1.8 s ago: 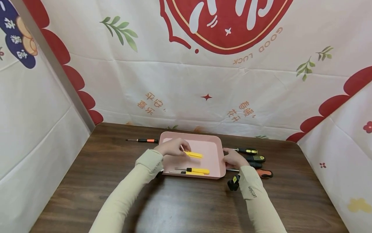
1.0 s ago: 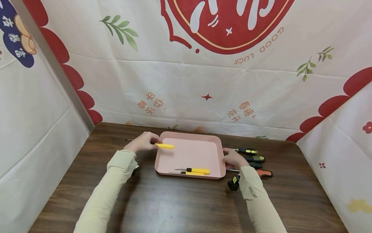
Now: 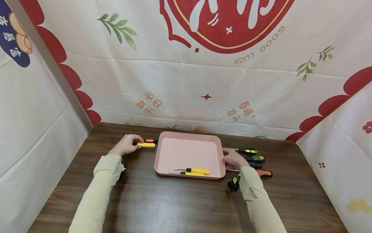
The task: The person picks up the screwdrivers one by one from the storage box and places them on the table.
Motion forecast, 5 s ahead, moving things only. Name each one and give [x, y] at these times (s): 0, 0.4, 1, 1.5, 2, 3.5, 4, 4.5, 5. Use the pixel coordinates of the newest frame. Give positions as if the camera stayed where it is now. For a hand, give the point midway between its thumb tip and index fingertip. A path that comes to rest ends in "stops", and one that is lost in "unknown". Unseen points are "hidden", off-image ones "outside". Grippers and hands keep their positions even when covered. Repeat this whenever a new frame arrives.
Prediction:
left hand: [148, 145] [148, 147] [148, 146] [148, 145] [149, 143] [203, 167] stops

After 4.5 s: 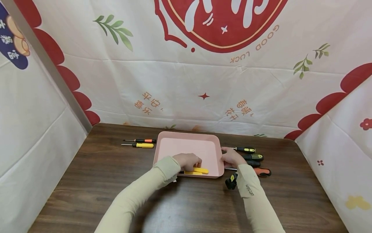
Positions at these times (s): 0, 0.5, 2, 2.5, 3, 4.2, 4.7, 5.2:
yellow-handled screwdriver: [196, 170] [197, 167] [170, 148] [156, 146] [144, 146] [140, 150] stops
left hand: [201, 170] [202, 167] [175, 148] [161, 145] [149, 146] [145, 149] stops

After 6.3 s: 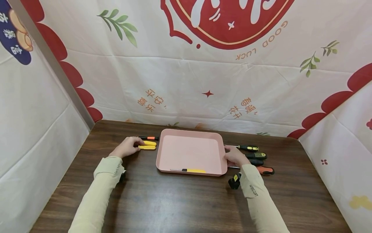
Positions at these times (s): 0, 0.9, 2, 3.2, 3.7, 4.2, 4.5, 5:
yellow-handled screwdriver: [192, 171] [192, 171] [192, 171] [193, 170] [193, 167] [189, 157] [175, 152] [154, 149]
left hand: [148, 147] [176, 138] [199, 169] [198, 169] [199, 167] [193, 157] [179, 152] [159, 149]

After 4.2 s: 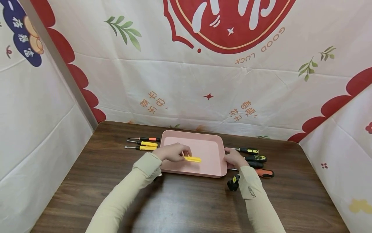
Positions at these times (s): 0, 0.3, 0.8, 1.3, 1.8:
yellow-handled screwdriver: [189, 159] [176, 153] [155, 149] [143, 150] [141, 153]
left hand: [193, 158] [180, 153] [160, 150] [147, 151] [145, 153]

